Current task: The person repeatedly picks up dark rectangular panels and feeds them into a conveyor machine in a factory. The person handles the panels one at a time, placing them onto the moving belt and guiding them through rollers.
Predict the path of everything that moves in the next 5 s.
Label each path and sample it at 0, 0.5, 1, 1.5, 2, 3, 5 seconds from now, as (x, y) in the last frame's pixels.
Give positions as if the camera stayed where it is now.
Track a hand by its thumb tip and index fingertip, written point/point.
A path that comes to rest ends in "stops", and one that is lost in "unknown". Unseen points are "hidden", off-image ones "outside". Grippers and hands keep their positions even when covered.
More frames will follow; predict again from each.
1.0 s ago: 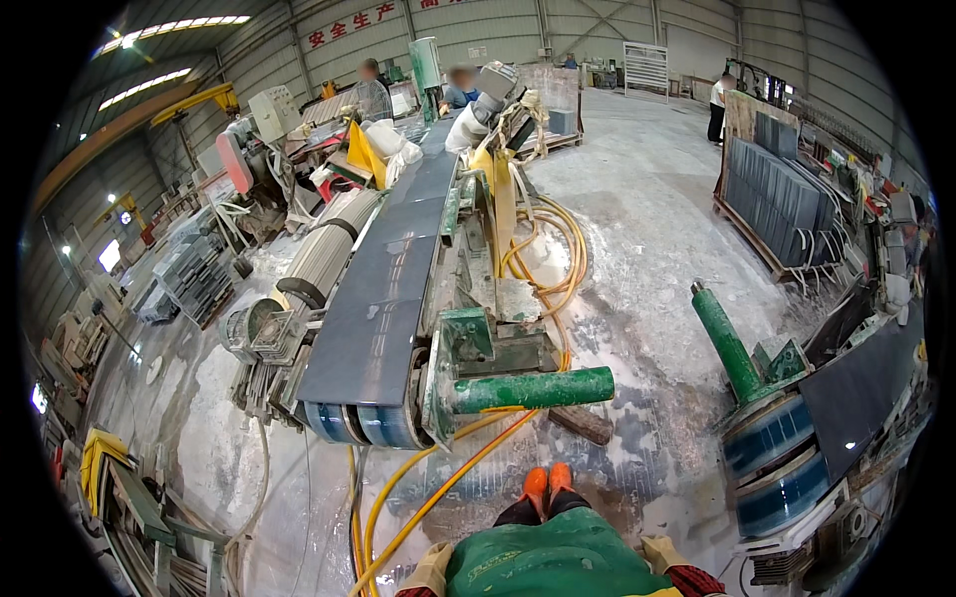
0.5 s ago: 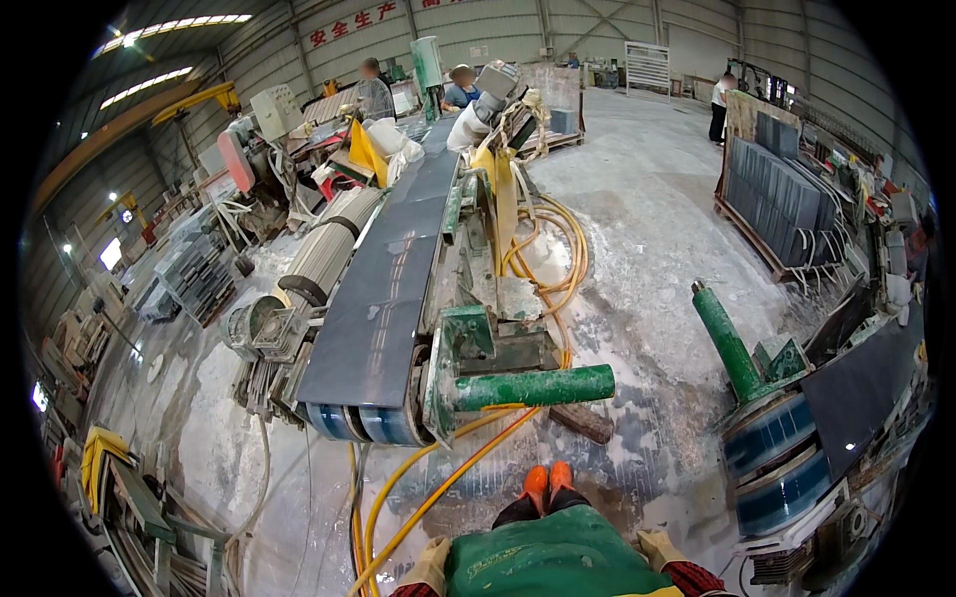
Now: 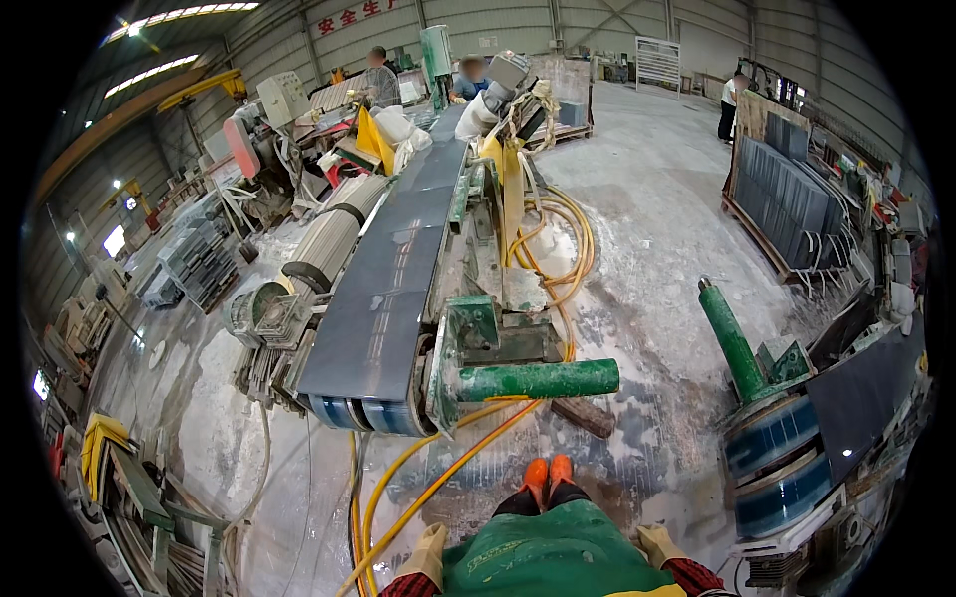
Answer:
dark gray rectangular panel: (364, 345) (364, 345) (364, 345) (364, 345) (364, 345) (364, 345) (769, 361)
left hand: (444, 525)/(442, 525) (444, 530)/(442, 530) (443, 530)/(442, 529) (445, 529)/(445, 529) (433, 519)/(435, 520) (364, 477)/(376, 472) (691, 336)/(682, 345)
right hand: (637, 528)/(632, 529) (635, 530)/(631, 533) (633, 531)/(630, 532) (635, 532)/(631, 532) (636, 529)/(631, 534) (639, 499)/(637, 498) (734, 477)/(748, 471)

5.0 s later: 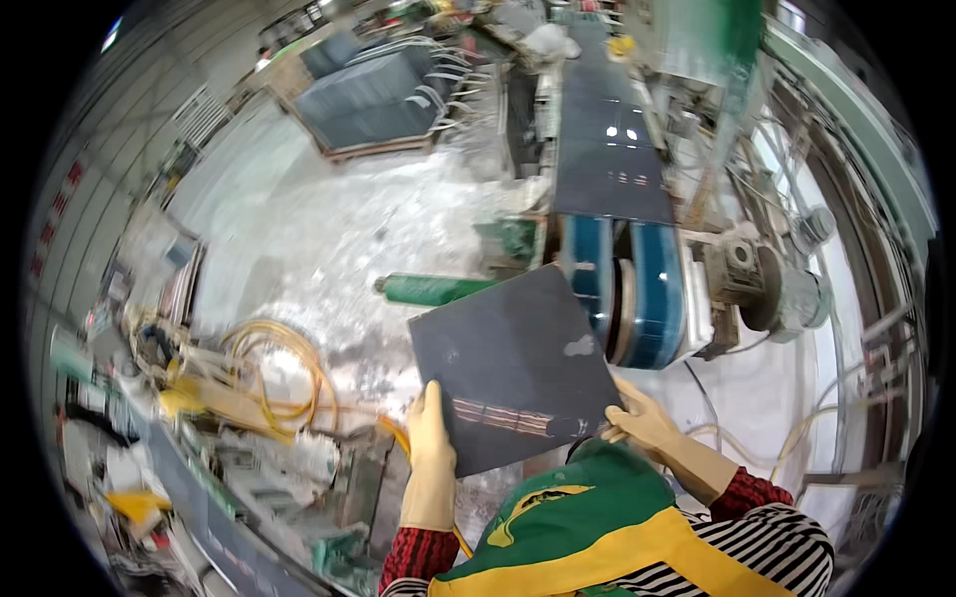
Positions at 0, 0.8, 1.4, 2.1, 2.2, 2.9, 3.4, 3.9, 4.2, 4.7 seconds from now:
dark gray rectangular panel: (512, 369) (624, 267) (620, 254) (620, 253) (618, 253) (609, 248) stops
left hand: (430, 387)/(434, 386) (561, 262)/(560, 272) (564, 257)/(557, 262) (568, 256)/(557, 258) (566, 256)/(554, 257) (523, 290)/(513, 286) (552, 325)/(559, 351) (473, 431)/(474, 433) (452, 468)/(453, 472) (390, 519)/(395, 516)
right hand: (604, 412)/(604, 377) (680, 341)/(684, 325) (676, 334)/(678, 322) (677, 331)/(685, 317) (681, 331)/(687, 315) (648, 297)/(645, 273) (535, 331)/(529, 311) (469, 462)/(452, 447) (456, 495)/(429, 481) (398, 525)/(396, 518)

